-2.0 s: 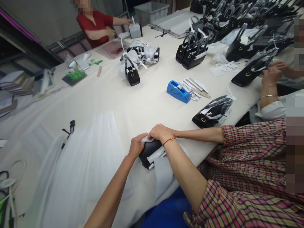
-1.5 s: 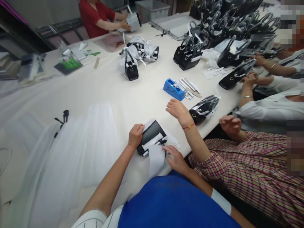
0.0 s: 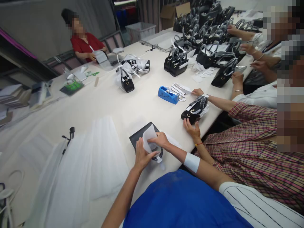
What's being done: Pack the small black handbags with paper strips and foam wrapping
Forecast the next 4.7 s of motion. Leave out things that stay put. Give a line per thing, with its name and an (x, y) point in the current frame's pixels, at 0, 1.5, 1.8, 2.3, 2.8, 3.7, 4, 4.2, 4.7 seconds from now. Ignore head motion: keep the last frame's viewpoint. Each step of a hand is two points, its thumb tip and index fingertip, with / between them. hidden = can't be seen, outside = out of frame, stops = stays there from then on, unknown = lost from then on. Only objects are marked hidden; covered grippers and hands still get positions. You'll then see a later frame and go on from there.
white foam wrapping sheet: (150, 138) (146, 137) (145, 137) (144, 138) (145, 142) (149, 144) (148, 144) (147, 144) (144, 140)
left hand: (144, 149)/(133, 138) (129, 137)/(129, 139) (128, 137)/(127, 143) (126, 138)/(125, 138) (127, 139)/(125, 138) (134, 145)/(132, 141) (134, 144)/(132, 141) (133, 144)/(132, 142) (129, 139)/(129, 139)
right hand: (138, 140)/(140, 140) (141, 135)/(143, 138) (135, 117)/(136, 115) (127, 121)/(128, 120) (135, 132)/(132, 133) (132, 125)/(131, 127) (133, 119)/(132, 122) (132, 117)/(132, 120) (133, 125)/(131, 127)

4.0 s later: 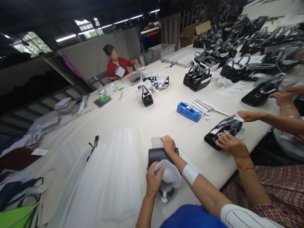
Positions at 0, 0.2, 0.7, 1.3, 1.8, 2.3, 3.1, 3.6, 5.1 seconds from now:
small black handbag: (164, 165) (163, 164) (164, 165) (169, 176) (169, 173) (167, 170) stops
white foam wrapping sheet: (168, 172) (166, 171) (164, 166) (170, 173) (167, 167) stops
left hand: (152, 169)/(150, 164) (150, 169)/(150, 166) (146, 162)/(146, 161) (149, 164)/(150, 163) (150, 152)/(149, 155) (149, 151)/(148, 154) (150, 151)/(147, 149) (149, 151)/(147, 150) (149, 152)/(151, 153)
right hand: (151, 138)/(150, 141) (151, 135)/(150, 138) (151, 147)/(150, 148) (157, 162)/(154, 161) (160, 158)/(157, 160) (158, 168)/(155, 159) (164, 155)/(163, 158) (163, 156)/(163, 158) (164, 157)/(161, 155)

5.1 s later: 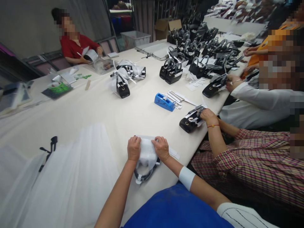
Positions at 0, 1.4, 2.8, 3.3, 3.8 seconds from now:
left hand: (129, 142)/(130, 142) (142, 153)/(140, 142) (144, 149)/(143, 140) unknown
right hand: (143, 143)/(141, 143) (150, 145)/(148, 146) (144, 148)/(139, 142) (209, 121)/(204, 121) (145, 149)/(143, 144)

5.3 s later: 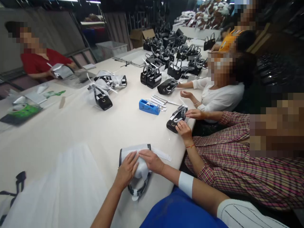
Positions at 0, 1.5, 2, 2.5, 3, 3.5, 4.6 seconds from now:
small black handbag: (136, 164) (133, 155) (131, 152) (130, 151) (130, 152) (131, 151) (129, 155)
white foam wrapping sheet: (136, 161) (133, 153) (130, 151) (130, 150) (130, 151) (131, 150) (129, 153)
piece of clear tape: hidden hidden hidden hidden (158, 105) (157, 107) (133, 140)
left hand: (125, 163)/(129, 154) (127, 155)/(125, 145) (125, 156)/(125, 145) (126, 156)/(124, 145) (126, 155)/(124, 144) (126, 156)/(124, 145) (125, 156)/(122, 146)
right hand: (133, 158)/(125, 155) (133, 125)/(134, 129) (145, 103)/(145, 105) (144, 104)/(145, 105) (151, 107)/(152, 109) (151, 111)/(151, 112) (124, 142)/(125, 144)

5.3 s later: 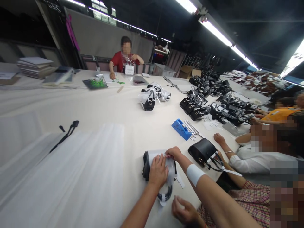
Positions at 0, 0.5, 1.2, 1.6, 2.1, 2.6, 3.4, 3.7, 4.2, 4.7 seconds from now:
piece of clear tape: (165, 156) (166, 157) (167, 163) (168, 160) (168, 160) (168, 160) (168, 160) (168, 160) hidden hidden
piece of clear tape: hidden hidden hidden hidden hidden hidden (191, 138) (193, 141) (173, 152) (161, 157)
left hand: (156, 167)/(155, 157) (156, 167)/(155, 157) (156, 167)/(156, 158) (156, 167)/(157, 157) (154, 167)/(158, 156) (151, 167)/(156, 157) (151, 166)/(156, 156) (153, 166)/(157, 156) (156, 165)/(157, 155) (147, 160)/(150, 155)
right hand: (153, 152)/(155, 152) (152, 153)/(156, 155) (154, 159)/(160, 165) (165, 154)/(166, 158) (182, 129)/(181, 127) (178, 130)/(179, 132) (184, 136)/(183, 138) (185, 137)/(185, 139) (165, 146)/(163, 148) (152, 151)/(150, 153)

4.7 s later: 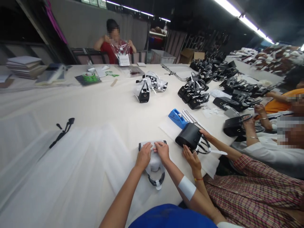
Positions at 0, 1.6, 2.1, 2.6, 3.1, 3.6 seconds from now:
left hand: (139, 151)/(142, 146) (137, 149)/(137, 148) (137, 150)/(137, 149) (137, 150)/(138, 149) (138, 150)/(138, 149) (134, 151)/(135, 147)
right hand: (144, 142)/(143, 144) (141, 144)/(145, 136) (141, 145)/(144, 139) (140, 145)/(143, 143) (141, 146)/(149, 138) (143, 152)/(149, 140)

